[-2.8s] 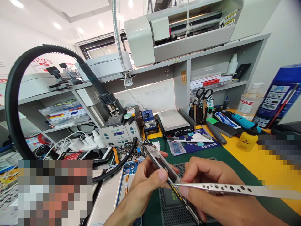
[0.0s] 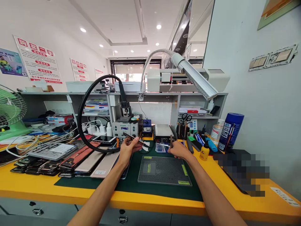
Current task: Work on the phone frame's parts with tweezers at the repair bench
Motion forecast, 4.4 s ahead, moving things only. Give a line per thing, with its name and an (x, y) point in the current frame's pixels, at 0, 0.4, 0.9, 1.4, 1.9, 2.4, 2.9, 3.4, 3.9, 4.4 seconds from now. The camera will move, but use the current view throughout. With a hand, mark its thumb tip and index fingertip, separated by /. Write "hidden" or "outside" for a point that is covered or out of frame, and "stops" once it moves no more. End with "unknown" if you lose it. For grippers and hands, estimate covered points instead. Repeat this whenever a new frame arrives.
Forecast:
black-and-white phone frame: (135, 139) (134, 138) (131, 139) (136, 142) (139, 143) (142, 145) (151, 141) (138, 156) (123, 163) (124, 164)
perforated steel tweezers: (171, 142) (165, 145) (172, 158) stops
left hand: (136, 138)/(137, 136) (134, 136)/(135, 134) (136, 136)/(132, 135) (137, 138)/(135, 137) (139, 142)/(137, 137) (142, 143)/(136, 139) (136, 142)/(138, 136) (133, 166)/(132, 151) (123, 159)/(120, 154) (129, 158)/(123, 153)
right hand: (167, 151)/(169, 149) (167, 150)/(168, 147) (169, 144)/(170, 142) (154, 145)/(154, 137) (148, 149)/(145, 147) (149, 148)/(145, 146) (155, 144)/(151, 141) (145, 156)/(140, 157) (147, 154)/(143, 151) (148, 155)/(144, 154)

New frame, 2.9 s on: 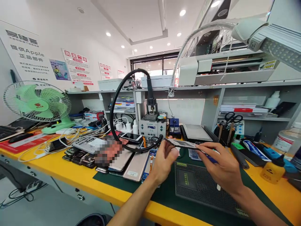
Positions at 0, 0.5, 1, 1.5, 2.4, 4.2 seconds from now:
black-and-white phone frame: (184, 145) (170, 163) (152, 166) (153, 166) (157, 160) (154, 163)
left hand: (178, 150)/(175, 140) (176, 181)/(168, 158) (154, 165)/(150, 157) (161, 164)/(153, 156) (161, 158)/(152, 155) (74, 132)/(72, 129)
right hand: (199, 153)/(194, 148) (186, 168)/(180, 168) (187, 165)/(181, 159) (188, 166)/(181, 163) (186, 164)/(181, 164) unknown

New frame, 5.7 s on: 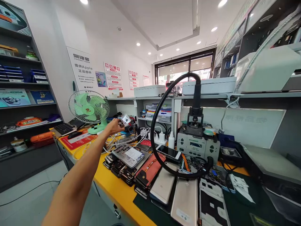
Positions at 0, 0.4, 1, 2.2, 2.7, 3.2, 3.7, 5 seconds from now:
white phone frame with copper-colored panel: hidden (112, 122) outside outside outside outside (299, 206) outside

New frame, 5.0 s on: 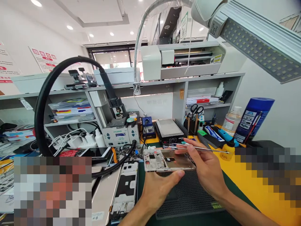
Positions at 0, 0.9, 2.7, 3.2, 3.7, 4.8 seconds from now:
perforated steel tweezers: (198, 148) (195, 149) (202, 181) (203, 181) (206, 171) (218, 172)
white phone frame with copper-colored panel: (169, 159) (170, 160) hidden hidden (172, 180) (172, 185)
right hand: (188, 144)/(182, 140) (184, 143)/(182, 140) (193, 197)/(187, 188) (192, 192)/(187, 182) (192, 184)/(190, 178) (197, 181)/(193, 184)

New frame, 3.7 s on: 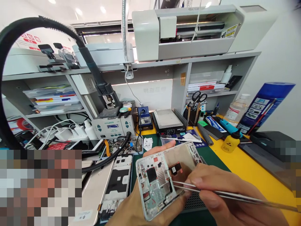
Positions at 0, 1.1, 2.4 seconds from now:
perforated steel tweezers: (230, 196) (241, 198) (239, 196)
left hand: (184, 198)/(192, 187) (178, 213)/(183, 185) (182, 194)/(174, 156)
right hand: (195, 192)/(194, 188) (202, 190)/(196, 195) (196, 187)/(196, 194)

